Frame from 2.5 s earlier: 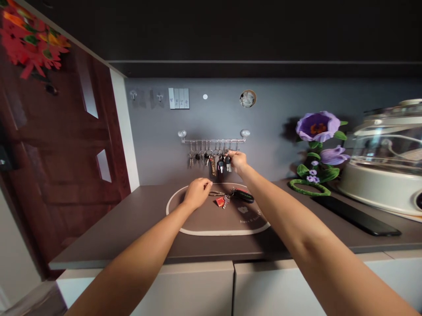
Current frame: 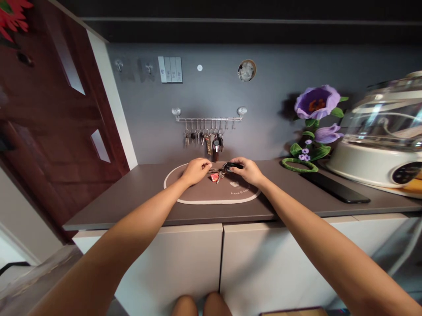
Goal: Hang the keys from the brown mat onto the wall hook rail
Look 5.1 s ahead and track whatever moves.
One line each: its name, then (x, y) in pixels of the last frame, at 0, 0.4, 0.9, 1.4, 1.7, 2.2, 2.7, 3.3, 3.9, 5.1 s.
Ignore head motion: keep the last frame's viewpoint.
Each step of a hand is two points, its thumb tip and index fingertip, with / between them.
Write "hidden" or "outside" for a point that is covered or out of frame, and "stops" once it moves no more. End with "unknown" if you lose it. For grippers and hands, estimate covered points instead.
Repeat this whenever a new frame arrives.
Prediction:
key bunch with black-green fob and red tag: (222, 171) (222, 170) (217, 166) (220, 165) (219, 164) (216, 169) (216, 170) (217, 172) (227, 162) (229, 139)
left hand: (211, 165)/(212, 168) (214, 166)/(216, 167) (221, 166)/(217, 165) (213, 157)/(215, 159) (211, 153)/(213, 157) (214, 152)/(216, 153) (214, 151)/(214, 154) (217, 155)/(218, 157) (212, 154)/(213, 157) (212, 159)/(210, 169)
right hand: (231, 169)/(230, 163) (231, 161)/(230, 158) (227, 157)/(225, 155) (232, 152)/(229, 154) (232, 153)/(229, 158) (226, 158)/(221, 161) (224, 159)/(221, 157) (223, 158)/(220, 159) (234, 147)/(231, 152) (234, 124)/(234, 131)

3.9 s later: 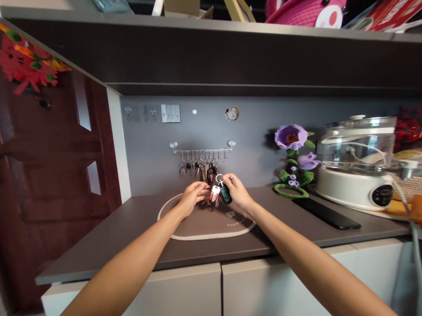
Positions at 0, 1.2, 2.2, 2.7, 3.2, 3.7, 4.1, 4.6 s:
key bunch with black-green fob and red tag: (220, 191) (221, 168) (221, 171) stops
left hand: (205, 184)/(206, 186) (206, 189)/(204, 199) (206, 189)/(204, 199) (206, 190)/(203, 199) (208, 195)/(206, 199) (210, 198)/(208, 199) stops
right hand: (225, 177)/(223, 180) (225, 155)/(224, 160) (224, 159)/(223, 163) (225, 162)/(224, 162) (225, 191)/(223, 189) (224, 195)/(222, 196) (223, 196)/(221, 197) (222, 193)/(221, 195)

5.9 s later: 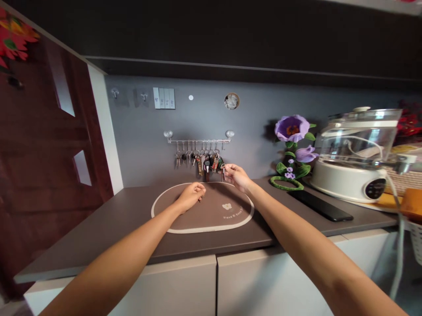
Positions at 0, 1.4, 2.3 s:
small red key: (224, 174) (227, 160) (226, 157)
left hand: (205, 190)/(205, 191) (207, 191)/(205, 190) (199, 198)/(181, 164)
right hand: (225, 167)/(226, 168) (226, 154)/(225, 154) (217, 197)/(231, 166)

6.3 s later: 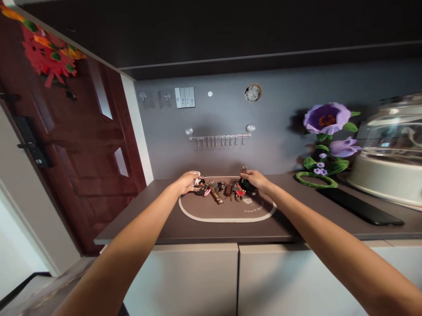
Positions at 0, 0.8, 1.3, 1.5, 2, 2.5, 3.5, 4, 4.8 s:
left hand: (200, 175)/(200, 175) (198, 188)/(198, 184) (189, 166)/(185, 185) (185, 173)/(185, 195) (188, 174)/(187, 195) (198, 169)/(197, 173) (195, 185)/(197, 188) (194, 179)/(195, 182) (197, 172)/(196, 174)
right hand: (240, 175)/(242, 179) (247, 169)/(250, 179) (243, 160)/(248, 179) (246, 169)/(249, 189) (245, 169)/(248, 191) (210, 166)/(209, 170) (203, 183)/(201, 185) (203, 184)/(200, 185) (198, 178)/(199, 174)

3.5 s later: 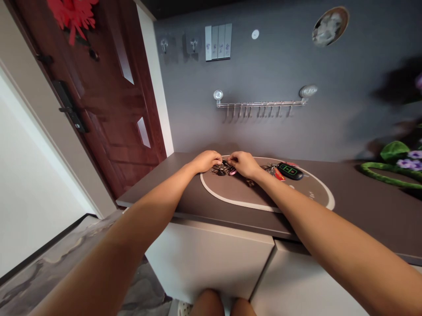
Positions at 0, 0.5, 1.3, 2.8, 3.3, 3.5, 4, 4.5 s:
small silver keys: (219, 169) (220, 163) (224, 153) (226, 120) (227, 122) stops
left hand: (220, 162)/(222, 166) (220, 155)/(221, 160) (225, 147)/(223, 150) (216, 148)/(219, 152) (215, 149)/(219, 152) (215, 150)/(218, 153) (219, 153)/(222, 155) (218, 161)/(229, 156)
right hand: (230, 162)/(227, 163) (230, 163)/(227, 164) (226, 154)/(227, 150) (231, 115)/(232, 118) unknown

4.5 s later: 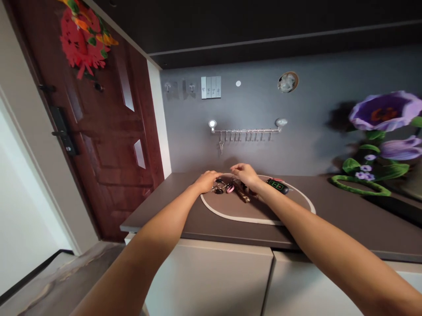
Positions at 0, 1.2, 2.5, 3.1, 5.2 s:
round black-headed key: hidden (216, 180) (222, 171) (227, 171) hidden
left hand: (215, 180)/(224, 175) (217, 175)/(218, 178) (219, 167)/(218, 169) (223, 172)/(222, 176) (217, 177)/(218, 179)
right hand: (233, 170)/(230, 170) (229, 177)/(225, 177) (226, 171)/(223, 172) (230, 166)/(228, 169) unknown

